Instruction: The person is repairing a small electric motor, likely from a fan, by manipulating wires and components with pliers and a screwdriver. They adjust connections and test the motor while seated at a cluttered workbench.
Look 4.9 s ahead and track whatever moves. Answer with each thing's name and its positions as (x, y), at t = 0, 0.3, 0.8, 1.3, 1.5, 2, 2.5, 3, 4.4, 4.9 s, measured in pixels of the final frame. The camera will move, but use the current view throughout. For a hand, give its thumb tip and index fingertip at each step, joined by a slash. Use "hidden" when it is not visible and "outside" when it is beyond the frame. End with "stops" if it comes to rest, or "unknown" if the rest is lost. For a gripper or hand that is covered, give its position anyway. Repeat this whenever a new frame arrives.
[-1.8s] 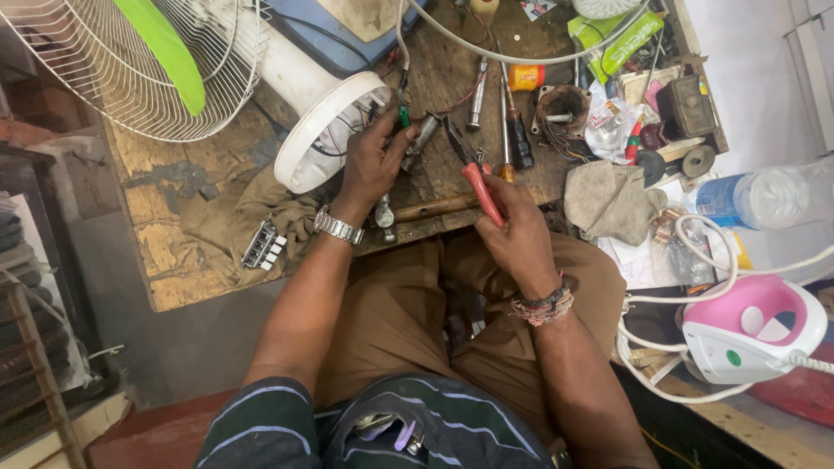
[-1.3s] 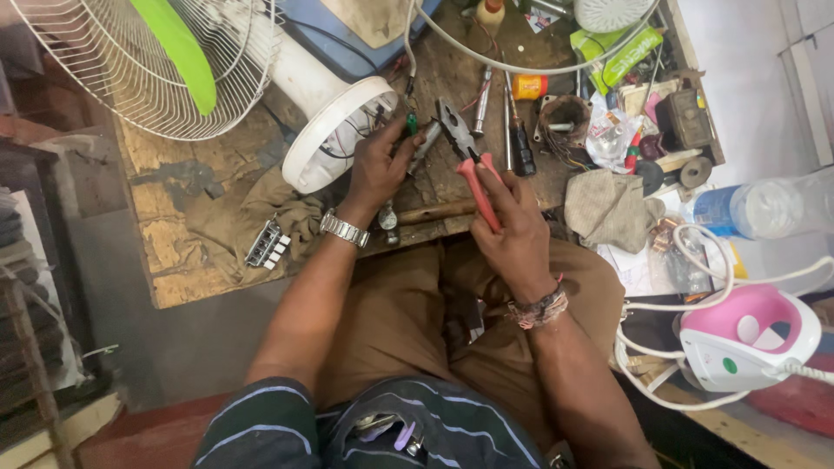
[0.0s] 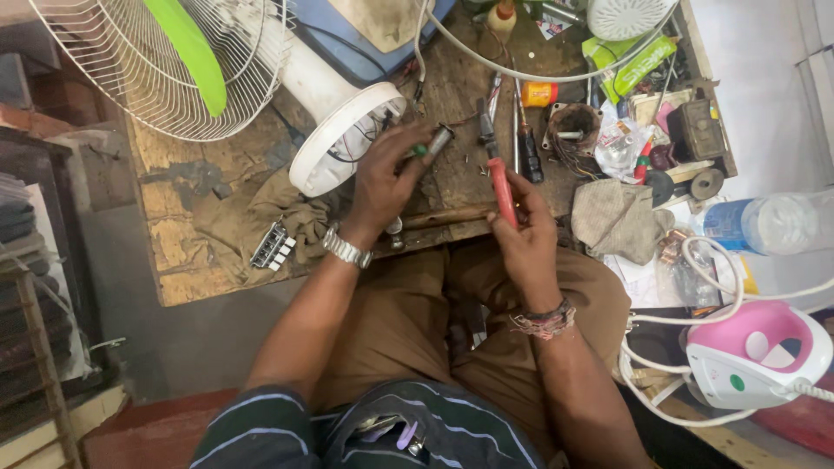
red-handled pliers: (495, 163) (505, 159) (507, 163) (483, 166) (478, 170) (463, 183) (456, 192) (466, 201) stops
small green screwdriver: (420, 150) (445, 195) (429, 187) stops
wired push-button switch block: (403, 159) (392, 161) (404, 155) (406, 151) (412, 159) (412, 164) (417, 168) (426, 172) stops
left hand: (424, 163)/(428, 141) (435, 216)/(453, 199) (396, 172)/(394, 136) (415, 163)/(415, 158) (418, 181)/(422, 166) (416, 175)/(400, 144) (421, 178)/(413, 150) (430, 184)/(424, 153) (428, 181)/(420, 159) (428, 179)/(420, 148)
right hand: (492, 216)/(509, 171) (497, 211)/(513, 171) (493, 206)/(499, 193) (475, 218)/(481, 204) (470, 221)/(476, 205) (461, 229)/(467, 215) (459, 237)/(461, 221) (470, 247)/(471, 230) (475, 223)/(461, 229) (472, 225)/(467, 229)

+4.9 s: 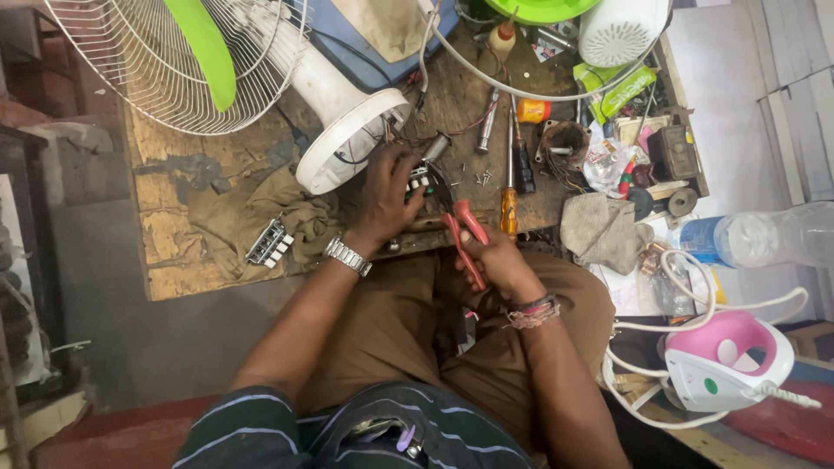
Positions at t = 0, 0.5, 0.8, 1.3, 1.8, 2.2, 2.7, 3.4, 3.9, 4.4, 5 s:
left hand: (422, 187)/(416, 156) (379, 194)/(363, 170) (399, 197)/(391, 159) (395, 196)/(394, 166) (393, 192)/(393, 161) (397, 194)/(395, 164) stops
right hand: (463, 234)/(457, 238) (460, 234)/(455, 237) (460, 232)/(456, 238) (458, 236)/(462, 227) (458, 243)/(451, 231) (471, 245)/(477, 210) (463, 248)/(467, 212) (454, 238)/(450, 228) (449, 235)/(453, 216) (457, 240)/(452, 223) (456, 238)/(450, 226)

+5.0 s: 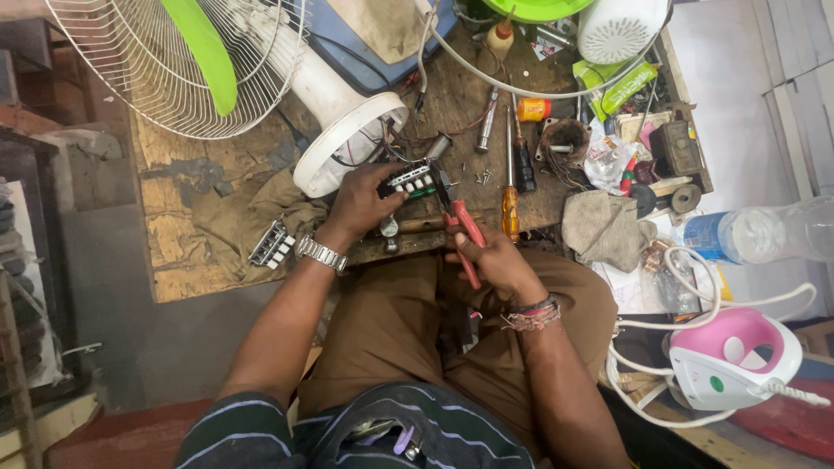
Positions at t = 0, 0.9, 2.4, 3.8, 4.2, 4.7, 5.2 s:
right hand: (459, 238)/(453, 226) (460, 236)/(453, 227) (456, 235)/(456, 228) (454, 240)/(441, 240) (454, 243)/(465, 223) (456, 244)/(468, 220) (459, 243)/(470, 213)

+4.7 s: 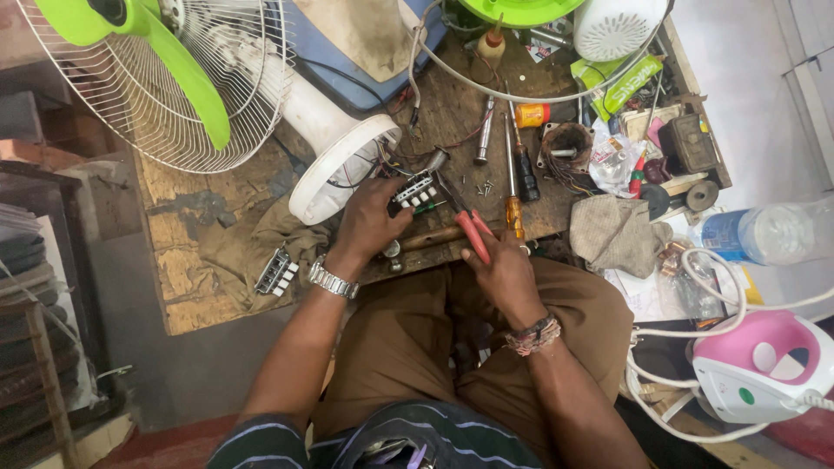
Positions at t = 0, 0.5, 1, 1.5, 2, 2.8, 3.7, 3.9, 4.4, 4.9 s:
wired push-button switch block: (416, 191) (418, 191) (417, 188) (418, 187) (414, 189) (414, 190) (415, 193) (414, 192) (413, 181) (390, 170)
left hand: (410, 211)/(404, 180) (409, 210)/(405, 180) (409, 209)/(405, 176) (408, 206)/(407, 175) (408, 205)/(405, 174) (409, 208)/(405, 177) (406, 210)/(404, 180) (407, 209)/(404, 180) (404, 202)/(403, 172) (371, 175)/(402, 187)
right hand: (464, 254)/(475, 229) (467, 253)/(477, 222) (468, 244)/(478, 232) (471, 245)/(478, 237) (466, 246)/(477, 234) (466, 248)/(475, 234) (465, 244)/(461, 251) (468, 243)/(459, 244) (482, 239)/(470, 235) (465, 244)/(455, 230)

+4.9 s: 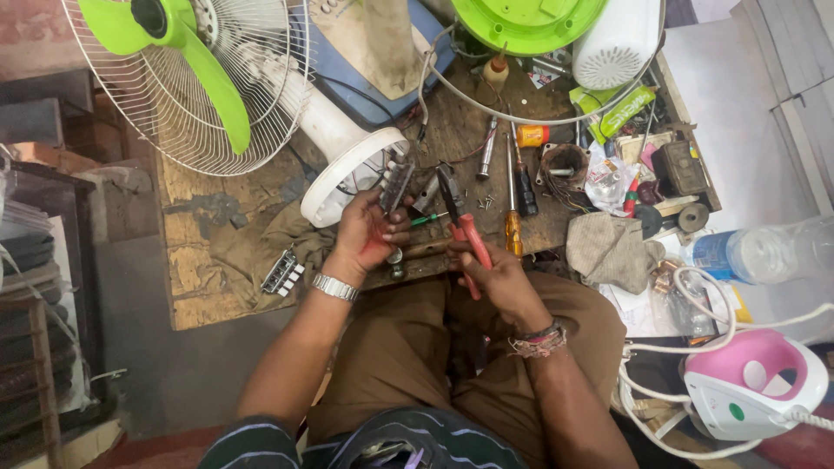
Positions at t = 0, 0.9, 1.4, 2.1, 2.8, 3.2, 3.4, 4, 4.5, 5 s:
red-handled pliers: (461, 225) (459, 214) (449, 227) (485, 168) (506, 212) (566, 180) (553, 202) stops
small green screwdriver: (427, 219) (427, 219) (427, 219) (427, 219) (427, 219) (427, 219) (427, 219) (434, 222) (405, 181) (420, 169)
wired push-button switch block: (396, 184) (393, 184) (388, 183) (414, 197) (413, 209) (421, 199) (420, 199) (409, 196) (428, 194) (436, 190)
left hand: (378, 187)/(407, 200) (373, 177)/(393, 199) (368, 177)/(388, 198) (408, 212)/(406, 182) (411, 226)/(402, 192) (416, 215)/(413, 185) (412, 215)/(411, 185) (397, 219)/(393, 200) (425, 186)/(428, 174) (438, 174)/(435, 157)
right hand: (465, 257)/(456, 244) (475, 255)/(470, 219) (459, 266)/(462, 237) (468, 204)/(466, 198) (503, 248)/(518, 210) (559, 214)/(576, 178) (471, 224)/(467, 209) (453, 217)/(444, 207) (495, 223)/(498, 188) (546, 202)/(572, 186)

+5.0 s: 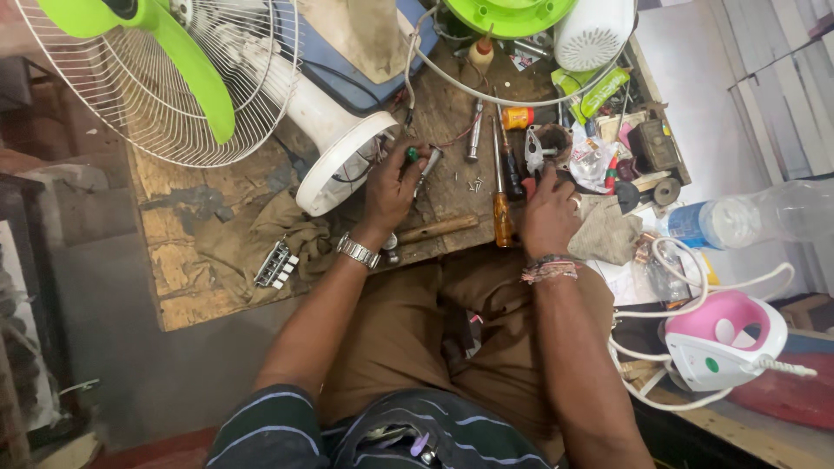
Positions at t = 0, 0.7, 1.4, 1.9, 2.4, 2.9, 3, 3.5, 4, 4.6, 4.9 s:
red-handled pliers: (538, 181) (585, 167) (593, 166) (627, 162) (665, 180) (557, 177) (543, 179) (528, 182) (521, 183) stops
right hand: (527, 184)/(551, 167) (578, 192)/(567, 189) (569, 216)/(569, 188) (586, 233)/(589, 205) (598, 231)/(605, 196) (537, 229)/(544, 191) (524, 232)/(532, 194) (516, 235)/(523, 194) (513, 234)/(523, 196) (512, 235)/(519, 196) (512, 235)/(517, 197)

